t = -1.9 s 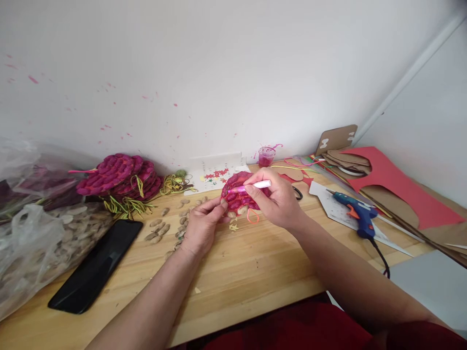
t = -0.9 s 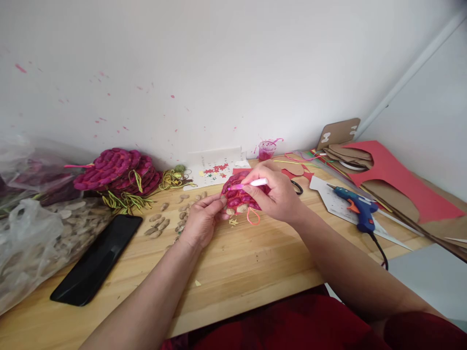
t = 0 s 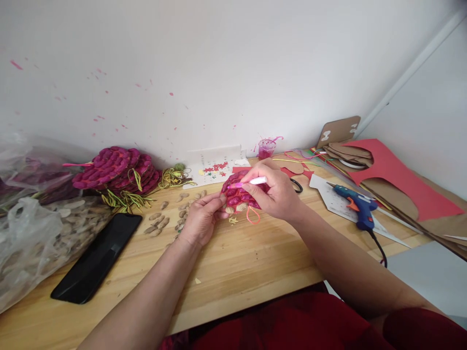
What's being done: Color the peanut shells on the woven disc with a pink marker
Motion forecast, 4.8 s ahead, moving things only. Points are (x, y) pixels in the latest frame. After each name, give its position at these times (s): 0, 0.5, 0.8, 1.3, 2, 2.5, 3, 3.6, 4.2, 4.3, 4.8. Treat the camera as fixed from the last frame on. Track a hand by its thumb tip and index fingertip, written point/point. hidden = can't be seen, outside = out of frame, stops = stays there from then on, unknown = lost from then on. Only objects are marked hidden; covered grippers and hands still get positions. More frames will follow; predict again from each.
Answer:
right hand: (243, 184)/(244, 186) (244, 183)/(246, 185) (243, 185)/(246, 187) (246, 182)/(248, 183) (246, 182)/(248, 184) (249, 180)/(250, 182) (248, 181)/(250, 183) (251, 179)/(253, 181) (249, 179)/(251, 182) stops

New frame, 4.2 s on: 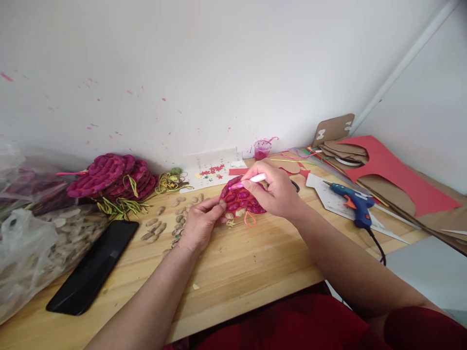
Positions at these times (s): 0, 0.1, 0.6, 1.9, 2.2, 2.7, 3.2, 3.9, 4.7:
pink peanut-shell disc: (240, 196) (240, 196) (239, 196) (229, 185) (227, 183) (222, 181) (216, 177) (222, 177) (224, 179)
pink and white marker: (249, 181) (249, 182) (247, 183) (269, 136) (266, 140) (271, 134) (258, 170) (244, 195) (247, 192)
left hand: (231, 204)/(228, 199) (231, 204)/(228, 198) (230, 204)/(226, 199) (224, 197)/(219, 198) (223, 197)/(217, 198) (220, 194)/(216, 194) (215, 193)/(213, 195) (220, 195)/(216, 197) (221, 199)/(218, 198)
right hand: (244, 181)/(246, 184) (244, 181)/(245, 184) (241, 183)/(244, 185) (263, 138)/(267, 140) (260, 141)/(265, 143) (263, 139)/(268, 141) (250, 164)/(256, 166) (238, 195)/(237, 195) (241, 193)/(242, 195)

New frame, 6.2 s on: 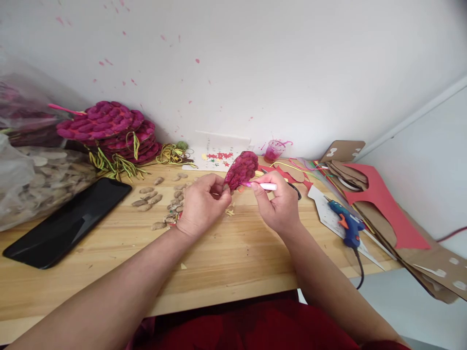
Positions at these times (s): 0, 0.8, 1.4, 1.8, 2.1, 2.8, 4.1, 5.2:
pink peanut-shell disc: (242, 170) (242, 171) (240, 170) (240, 170) (240, 171) (239, 171) (233, 173) (230, 165)
pink and white marker: (259, 186) (264, 183) (266, 180) (265, 180) (264, 181) (256, 186) (246, 196) (257, 187)
left hand: (227, 189)/(226, 191) (228, 189)/(226, 188) (230, 188)/(224, 187) (229, 188)/(223, 186) (229, 188)/(224, 187) (228, 188)/(224, 188) (224, 188)/(221, 190) (224, 180)/(218, 182)
right hand: (254, 184)/(255, 187) (260, 179)/(262, 183) (260, 178)/(263, 182) (260, 178)/(263, 181) (259, 178)/(261, 181) (253, 184)/(255, 187) (241, 196)/(240, 198) (253, 187)/(254, 188)

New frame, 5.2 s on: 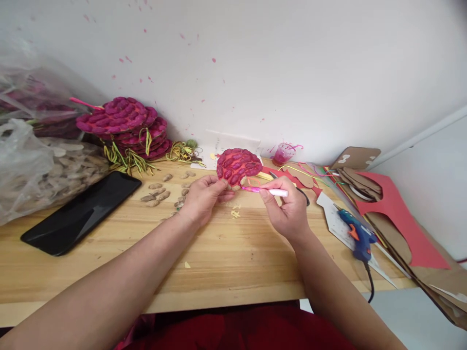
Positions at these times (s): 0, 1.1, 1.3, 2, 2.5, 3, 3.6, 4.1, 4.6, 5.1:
pink peanut-shell disc: (239, 166) (244, 171) (245, 169) (247, 170) (247, 171) (247, 170) (244, 170) stops
pink and white marker: (266, 191) (278, 182) (273, 186) (276, 183) (271, 185) (279, 180) (275, 182) (304, 141) (303, 138) (299, 162)
left hand: (232, 181)/(226, 183) (230, 184)/(229, 183) (233, 183)/(230, 182) (241, 185)/(233, 181) (240, 184)/(233, 179) (238, 186)/(233, 177) (236, 186)/(231, 177) (234, 185)/(229, 178) stops
right hand: (262, 190)/(262, 191) (274, 181)/(275, 184) (272, 182)/(274, 184) (272, 179)/(275, 183) (270, 180)/(274, 185) (272, 178)/(277, 185) (271, 178)/(278, 185) (297, 139)/(299, 145) (293, 139)/(295, 144) (296, 152)/(299, 163)

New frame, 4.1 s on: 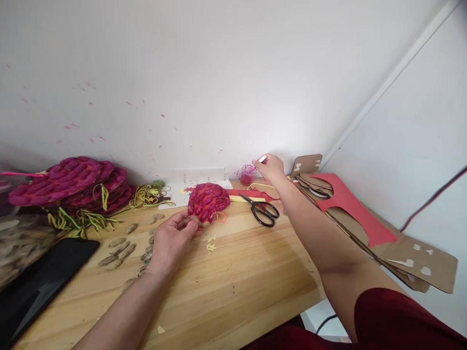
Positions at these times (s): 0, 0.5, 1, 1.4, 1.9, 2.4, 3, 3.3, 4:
pink and white marker: (260, 160) (259, 158) (254, 183) (236, 208) (233, 212) (235, 209) (233, 213) (235, 211) (239, 207)
right hand: (254, 160)/(257, 165) (251, 160)/(255, 164) (248, 176)/(255, 184) (232, 203)/(238, 207) (227, 209)/(234, 211) (230, 208)/(235, 209) (229, 210)/(234, 211) (231, 208)/(235, 209) (234, 204)/(239, 205)

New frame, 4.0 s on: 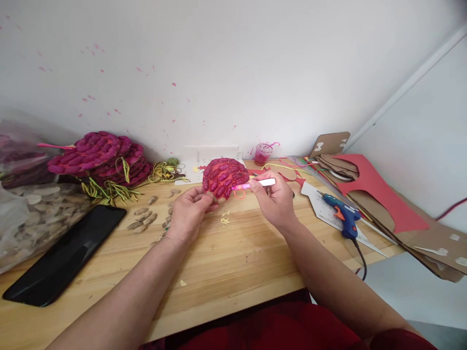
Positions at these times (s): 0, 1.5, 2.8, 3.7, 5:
left hand: (219, 194)/(212, 192) (215, 193)/(211, 193) (209, 196)/(208, 190) stops

